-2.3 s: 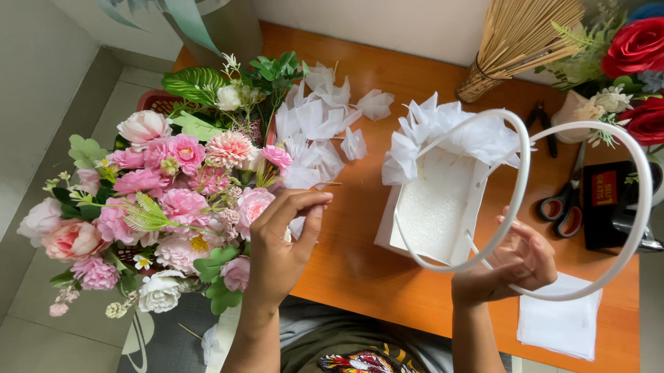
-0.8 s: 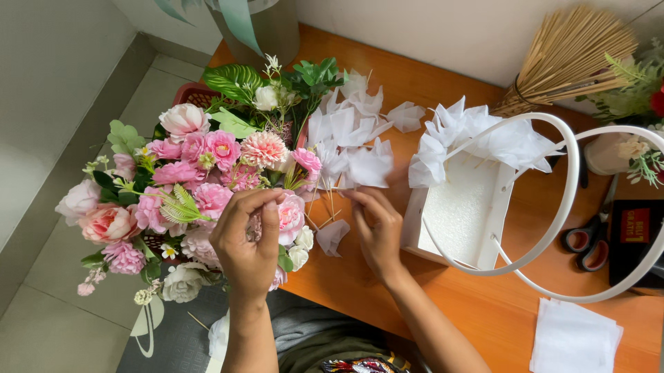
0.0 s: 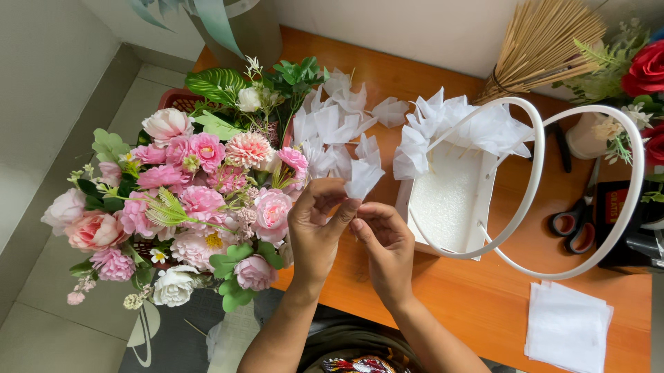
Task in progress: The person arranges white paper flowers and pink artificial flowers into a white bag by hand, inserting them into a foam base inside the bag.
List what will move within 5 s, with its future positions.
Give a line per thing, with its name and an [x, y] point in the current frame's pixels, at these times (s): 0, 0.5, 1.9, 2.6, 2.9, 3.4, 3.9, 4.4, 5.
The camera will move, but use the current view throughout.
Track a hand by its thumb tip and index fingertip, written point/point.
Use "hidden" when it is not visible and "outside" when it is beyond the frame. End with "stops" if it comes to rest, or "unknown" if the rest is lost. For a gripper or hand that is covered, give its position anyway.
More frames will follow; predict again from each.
white paper flower on a stick: [363, 174] [350, 179] [403, 166] [405, 160] [405, 156] [404, 157] [404, 164] [413, 163] [415, 165]
left hand: [363, 198]/[350, 191] [365, 205]/[356, 196] [424, 178]/[418, 165] [423, 166]/[414, 152] [427, 164]/[416, 149] [420, 170]/[413, 161] [427, 174]/[417, 157] [422, 177]/[413, 155] [429, 178]/[414, 159]
right hand: [355, 219]/[360, 207] [363, 220]/[367, 210] [457, 190]/[424, 151] [433, 176]/[429, 168] [429, 171]/[428, 168] [431, 171]/[427, 168] [427, 173]/[428, 173] [432, 176]/[434, 178] [430, 175]/[431, 172]

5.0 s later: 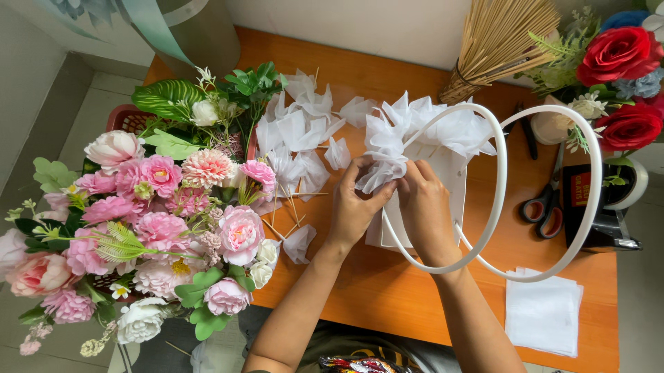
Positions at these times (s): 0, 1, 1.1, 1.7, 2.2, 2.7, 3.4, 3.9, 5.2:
white paper flower on a stick: hidden hidden hidden hidden [301, 176] [292, 156] [304, 179] [309, 185] [319, 194]
left hand: [397, 183]/[381, 165] [369, 189]/[371, 171] [370, 189]/[380, 179] [315, 180]/[323, 168] [165, 257]/[167, 249] [188, 246]/[188, 237] [303, 229]/[298, 230] [323, 198]/[301, 179] [282, 208]/[242, 139]
right hand: [399, 179]/[399, 176] [404, 184]/[403, 180] [404, 183]/[403, 180] [442, 217]/[451, 183] [310, 241]/[295, 232] [307, 216]/[296, 206] [312, 239]/[316, 213] [320, 248]/[320, 219] [337, 255]/[330, 231]

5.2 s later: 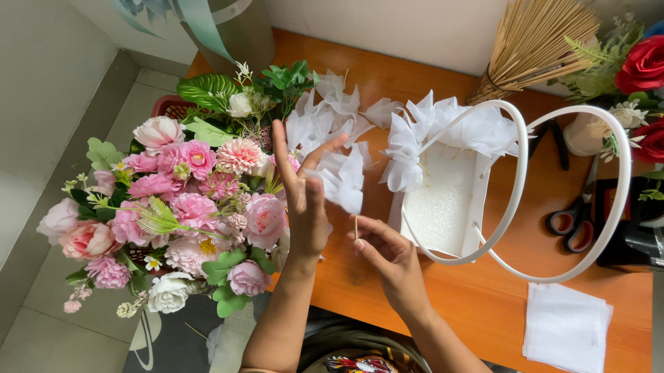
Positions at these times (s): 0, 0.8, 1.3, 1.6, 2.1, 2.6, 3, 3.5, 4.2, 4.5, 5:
white paper flower on a stick: [343, 181] [339, 182] [375, 203] [380, 205] [393, 188] [403, 185] [392, 183] [402, 169] [401, 167] [402, 166] [403, 182]
left hand: [311, 183]/[278, 123] [360, 195]/[368, 188] [399, 204]/[404, 196] [397, 203]/[403, 181] [412, 193]/[415, 177] [413, 183]/[410, 168] [416, 196]/[410, 163] [408, 173]/[400, 160] [404, 173]/[397, 170] [403, 174]/[396, 169] [379, 175]/[371, 161]
right hand: [357, 243]/[351, 220] [454, 311]/[434, 288] [454, 195]/[445, 196] [433, 183]/[414, 168] [431, 189]/[423, 183] [426, 194]/[425, 191] [420, 191]/[418, 191] [424, 194]/[422, 192] [423, 190]/[417, 189] [422, 192]/[419, 191] [425, 193]/[425, 195]

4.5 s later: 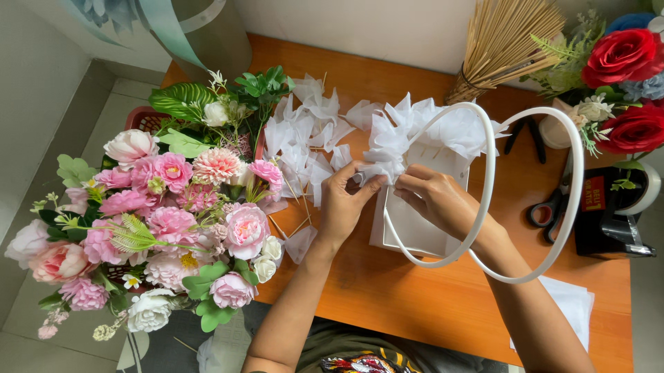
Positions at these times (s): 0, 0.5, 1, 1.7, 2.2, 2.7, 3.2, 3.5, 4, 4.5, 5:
white paper flower on a stick: [381, 169] [382, 184] [378, 188] stops
white paper flower on a stick: [320, 176] [320, 176] [320, 176] [320, 176] [316, 188] [343, 187] [335, 226] [323, 214] [314, 212] [315, 206] [308, 199]
left hand: [383, 177]/[376, 172] [358, 179]/[350, 165] [297, 186]/[293, 176] [182, 228]/[183, 220] [173, 227]/[172, 219] [290, 228]/[254, 188] [343, 229]/[340, 214] [331, 225]/[329, 228] [335, 215]/[352, 213] [317, 201]/[355, 191] [324, 220]/[326, 212]
right hand: [403, 192]/[401, 192] [406, 194]/[406, 196] [558, 266]/[559, 255] [340, 204]/[328, 172] [336, 190]/[334, 182] [325, 211]/[329, 202] [324, 230]/[335, 223] [335, 233]/[336, 232] [335, 235]/[337, 234] [336, 223]/[334, 224] [349, 242]/[333, 217]

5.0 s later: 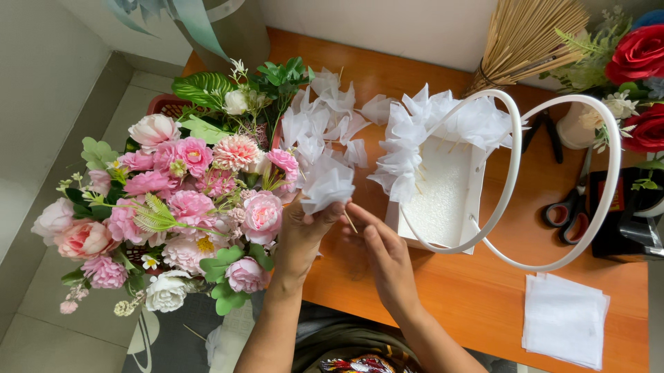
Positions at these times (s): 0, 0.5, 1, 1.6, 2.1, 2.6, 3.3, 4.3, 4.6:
white paper flower on a stick: [327, 184] [345, 184] [387, 186] [408, 178] [405, 178] [404, 178] [402, 179] [418, 185] [418, 185]
left hand: [342, 206]/[344, 199] [367, 199]/[366, 194] [393, 199]/[389, 199] [411, 189]/[407, 186] [410, 195]/[405, 179] [413, 195]/[403, 180] [408, 194]/[392, 196] [173, 223]/[164, 224] [148, 242]/[145, 245]
right hand: [366, 228]/[350, 204] [439, 217]/[426, 201] [439, 203]/[410, 172] [415, 197]/[414, 193] [416, 193]/[415, 186] [414, 200]/[416, 201] [410, 198]/[416, 203] [364, 279]/[352, 278] [316, 196]/[317, 193]

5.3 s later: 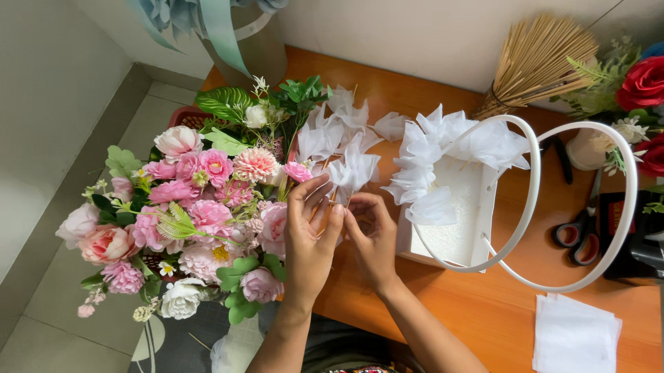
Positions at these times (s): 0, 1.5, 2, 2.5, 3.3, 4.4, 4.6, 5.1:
white paper flower on a stick: [352, 170] [341, 202] [378, 203] [401, 200] [407, 221] [412, 216] [411, 209] [409, 208]
left hand: [342, 207]/[322, 181] [378, 217]/[377, 209] [410, 219]/[408, 212] [426, 217]/[421, 209] [430, 228]/[420, 224] [421, 224]/[419, 215] [428, 220]/[419, 205] [403, 203]/[402, 197]
right hand: [343, 210]/[350, 198] [446, 233]/[437, 235] [456, 220]/[424, 199] [438, 217]/[423, 209] [435, 229]/[433, 227] [427, 223]/[434, 226] stops

